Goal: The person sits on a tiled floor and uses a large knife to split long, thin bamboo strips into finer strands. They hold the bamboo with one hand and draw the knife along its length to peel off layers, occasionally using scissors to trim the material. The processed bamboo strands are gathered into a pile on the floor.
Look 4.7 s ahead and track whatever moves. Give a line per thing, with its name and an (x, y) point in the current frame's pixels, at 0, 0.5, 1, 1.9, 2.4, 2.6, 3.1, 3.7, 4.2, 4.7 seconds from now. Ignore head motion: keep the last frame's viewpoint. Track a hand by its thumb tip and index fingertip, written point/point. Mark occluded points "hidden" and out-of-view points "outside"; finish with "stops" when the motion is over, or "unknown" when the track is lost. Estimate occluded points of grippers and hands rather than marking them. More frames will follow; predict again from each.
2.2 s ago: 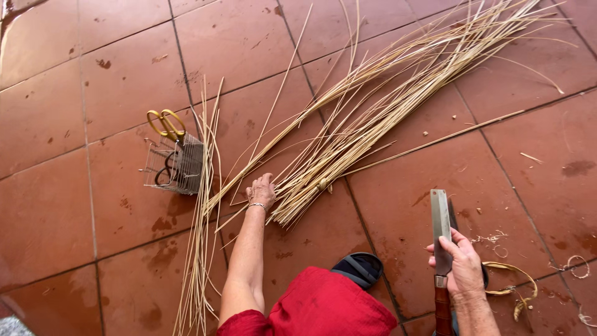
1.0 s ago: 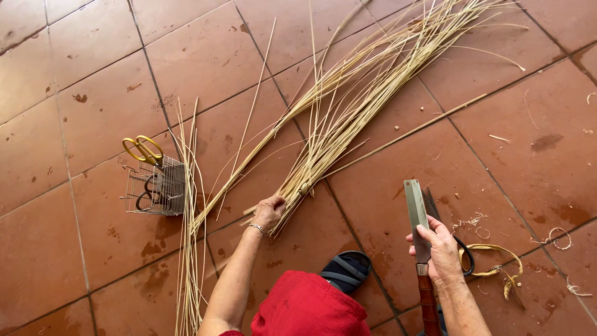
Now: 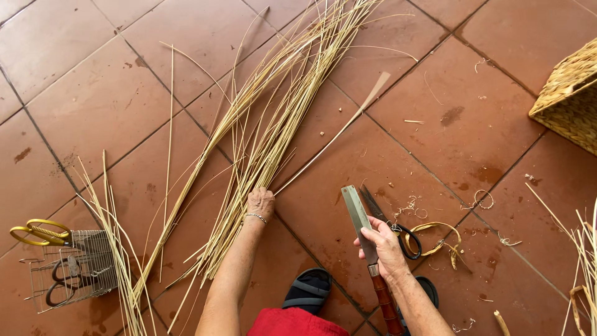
large knife with red wooden handle: (369, 255) (382, 244) (361, 253) (401, 237) (395, 238) (423, 231) (488, 237) (484, 236) (385, 240) (407, 234)
short flat bamboo strip: (336, 137) (364, 142) (419, 179) (418, 190) (424, 186) (428, 190) (396, 194) (282, 61) (333, 172) (457, 195)
left hand: (269, 194)/(270, 192) (317, 190)/(316, 191) (327, 222)/(326, 218) (280, 229)/(279, 229) (297, 218)/(295, 218) (284, 218)/(283, 218) (254, 202)/(255, 201) (260, 132)/(255, 129) (343, 168)/(340, 165) (342, 194)/(343, 176)
right hand: (365, 228)/(364, 218) (378, 216)/(371, 198) (353, 227)/(347, 210) (400, 206)/(402, 191) (395, 204)/(398, 191) (429, 200)/(431, 187) (508, 203)/(514, 189) (511, 202)/(505, 186) (393, 207)/(386, 183) (416, 201)/(405, 187)

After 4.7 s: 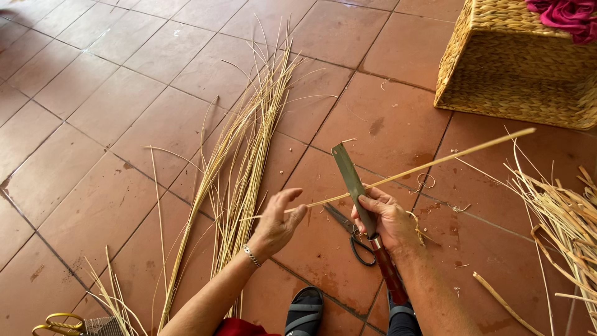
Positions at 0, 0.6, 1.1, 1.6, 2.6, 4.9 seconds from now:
large knife with red wooden handle: (368, 226) (349, 246) (356, 237) (371, 226) (360, 235) (437, 201)
short flat bamboo strip: (392, 178) (404, 144) (397, 167) (385, 174) (360, 188) hidden
left hand: (305, 211)/(302, 197) (316, 222)/(317, 220) (310, 230)/(308, 232) (297, 235)/(294, 236) (301, 239)/(296, 243) outside
right hand: (364, 195)/(353, 188) (336, 218)/(331, 207) (344, 210)/(342, 206) (363, 196)/(362, 193) (348, 206)/(345, 201) (421, 161)/(417, 162)

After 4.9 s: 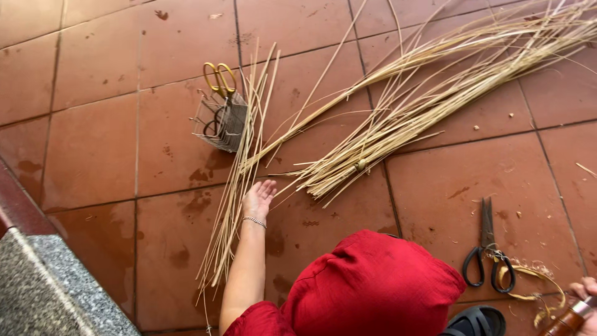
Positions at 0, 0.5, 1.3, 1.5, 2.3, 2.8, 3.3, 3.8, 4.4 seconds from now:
large knife with red wooden handle: (576, 313) (587, 313) (538, 289) (539, 288) (531, 279) (515, 275) (497, 272) (496, 269) (520, 268)
long thin bamboo strip: hidden hidden (445, 107) (480, 96) (386, 85) (385, 69) outside outside outside
left hand: (257, 175)/(262, 173) (347, 172)/(345, 171) (347, 135)/(348, 133) (360, 120)/(363, 118) (259, 82)/(260, 84) (285, 124)/(288, 119) (463, 203)/(466, 203) (451, 209)/(451, 208) (455, 214)/(451, 214)
right hand: outside outside (577, 262)/(567, 250) (585, 264)/(577, 252) (579, 261)/(572, 247) (556, 249)/(550, 230) (527, 246)/(533, 218) (527, 246)/(549, 224) (551, 252)/(588, 236)

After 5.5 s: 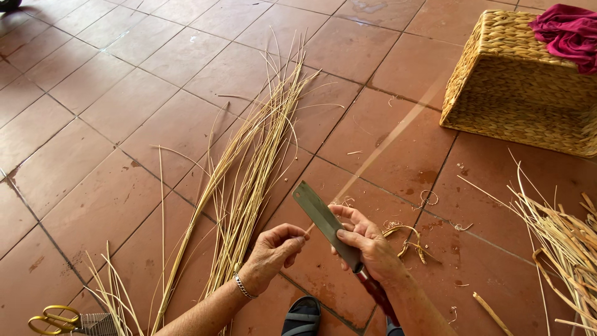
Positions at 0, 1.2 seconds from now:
long thin bamboo strip: (403, 124) (430, 129)
right hand: (339, 231)/(331, 210) (339, 229)/(337, 222)

